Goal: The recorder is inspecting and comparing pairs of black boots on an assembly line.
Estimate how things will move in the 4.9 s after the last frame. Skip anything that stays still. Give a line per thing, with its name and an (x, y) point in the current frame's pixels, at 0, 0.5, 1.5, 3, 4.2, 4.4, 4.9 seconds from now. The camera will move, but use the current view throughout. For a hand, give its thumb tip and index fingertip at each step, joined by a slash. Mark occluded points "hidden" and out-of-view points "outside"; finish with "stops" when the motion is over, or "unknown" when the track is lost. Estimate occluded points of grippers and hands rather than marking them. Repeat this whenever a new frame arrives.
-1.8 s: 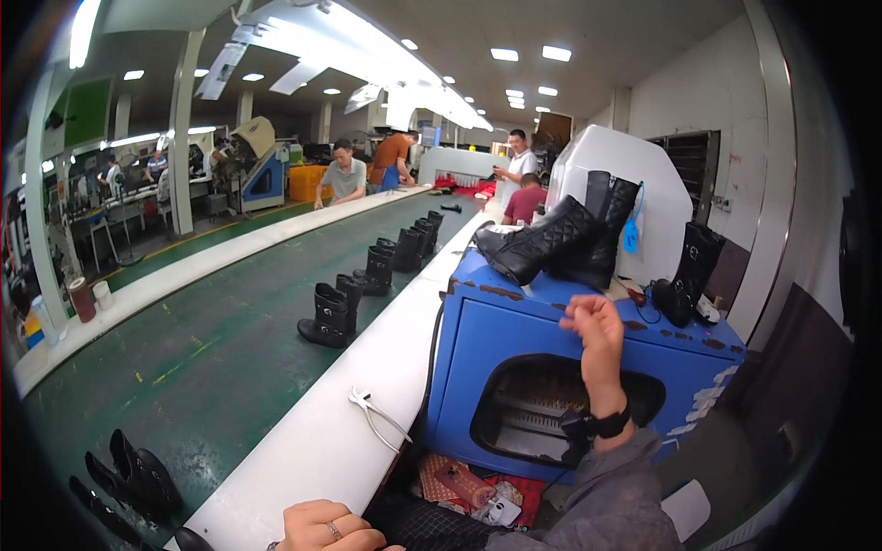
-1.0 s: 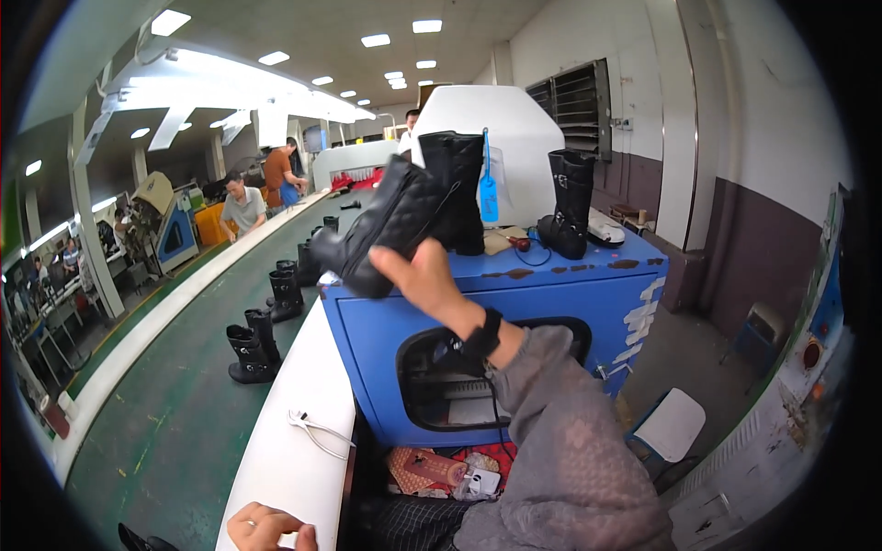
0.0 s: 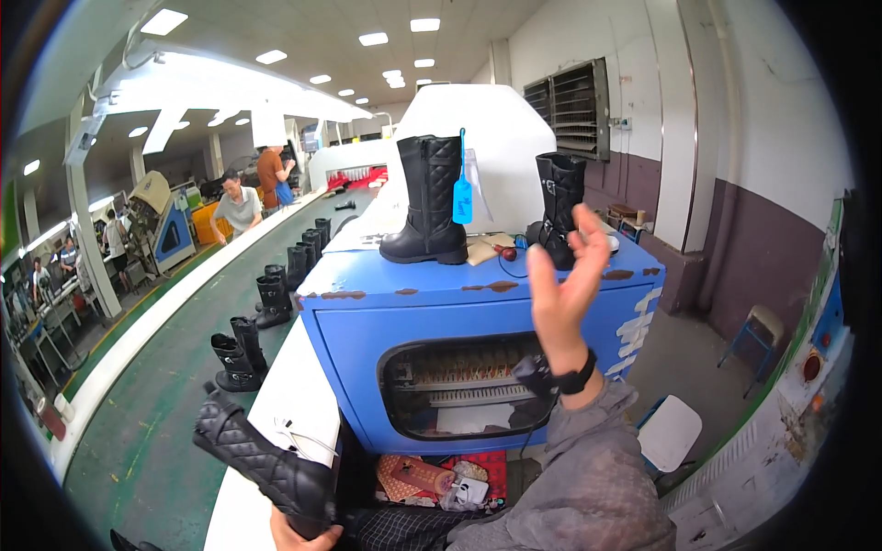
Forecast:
black quilted buckle boot: (269, 466) (217, 487) outside (219, 541) stops
black quilted buckle boot: (557, 209) (571, 216) (285, 483) (251, 517) (239, 514) (246, 514) (252, 516)
left hand: (337, 527)/(318, 502) (262, 521)/(254, 514) outside (318, 532)/(283, 518) (292, 531)/(274, 516) (286, 532)/(272, 516) (258, 538)/(255, 518)
right hand: (537, 251)/(582, 214) (568, 207)/(573, 202) (273, 468)/(274, 473) (292, 486)/(280, 490) (265, 530)/outside (277, 543)/outside (262, 547)/outside

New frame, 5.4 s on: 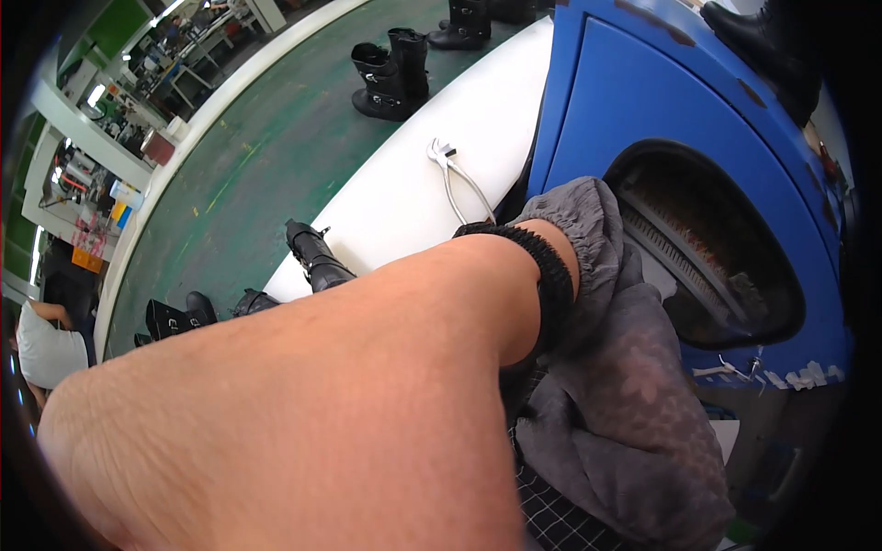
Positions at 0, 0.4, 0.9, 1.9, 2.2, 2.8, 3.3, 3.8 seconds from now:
black quilted buckle boot: (317, 258) (310, 246) (312, 248) (343, 278) (346, 282) (337, 278) (342, 271) (340, 269)
left hand: (295, 317)/(325, 276) (280, 319)/(322, 274) (264, 319)/(324, 270) (282, 299)/(360, 261) (283, 302)/(368, 265) (290, 296)/(343, 255) (293, 294)/(359, 255) (292, 299)/(359, 253)
right hand: outside/(187, 499) outside/(193, 505) (187, 531)/(185, 487) outside outside (482, 192)/(417, 174) (427, 241)/(426, 243) (432, 233)/(433, 238)

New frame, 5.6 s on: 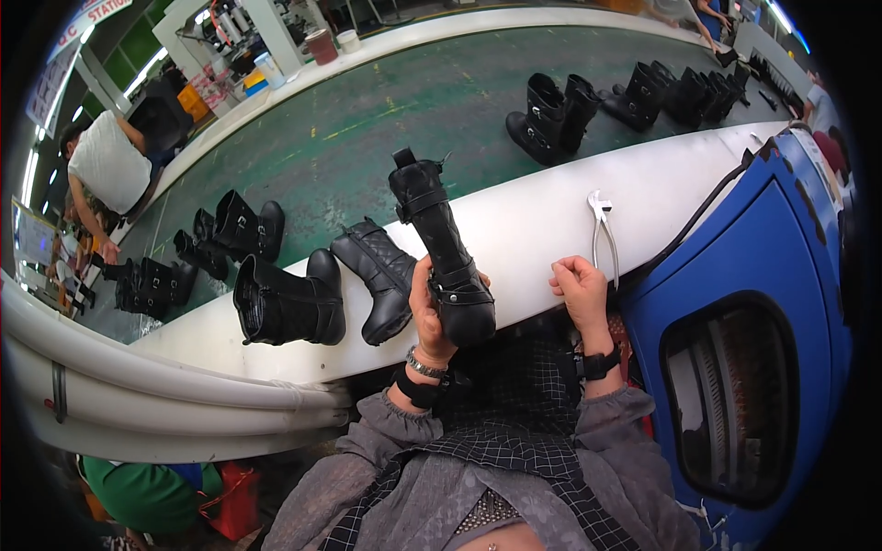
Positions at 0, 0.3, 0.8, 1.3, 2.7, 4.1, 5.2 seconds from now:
black quilted buckle boot: (444, 251) (446, 249) (453, 259) (446, 259) (415, 240) (497, 302) (521, 388)
left hand: (430, 312)/(453, 254) (426, 301)/(456, 259) (429, 319)/(462, 271) (411, 310)/(469, 279) (396, 311)/(425, 237) (434, 289)/(516, 311) (466, 301)/(510, 335)
right hand: (556, 264)/(554, 268) (556, 264)/(553, 268) (555, 265)/(553, 267) (588, 242)/(602, 224) (569, 269)/(581, 251) (570, 280)/(588, 251) (550, 440)/(539, 413)

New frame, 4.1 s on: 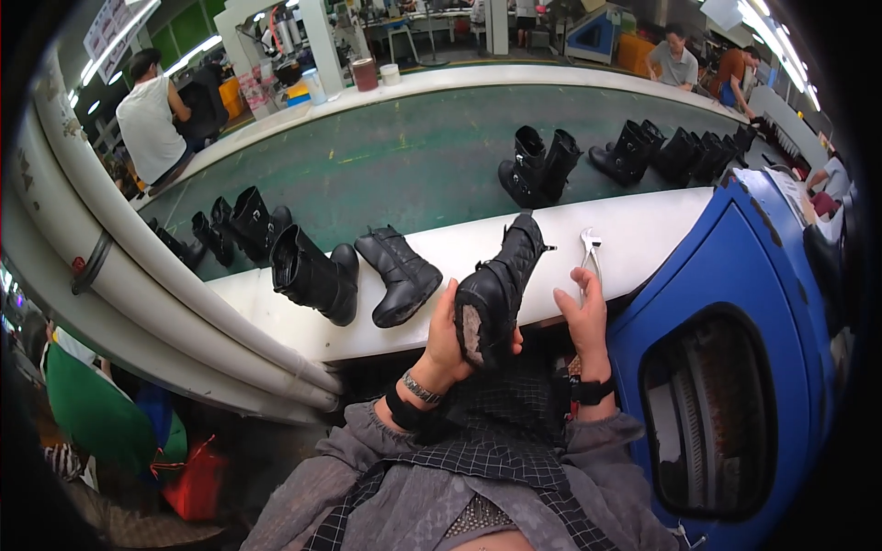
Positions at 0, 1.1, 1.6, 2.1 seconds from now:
black quilted buckle boot: (498, 291) (513, 366) (589, 342) (642, 366)
left hand: (447, 275)/(512, 300) (474, 284)/(505, 323) (534, 239)/(523, 253) (567, 230)/(560, 237)
right hand: (557, 294)/(574, 272) (537, 415)/(527, 392) (585, 398)/(594, 367) (614, 417)/(627, 392)

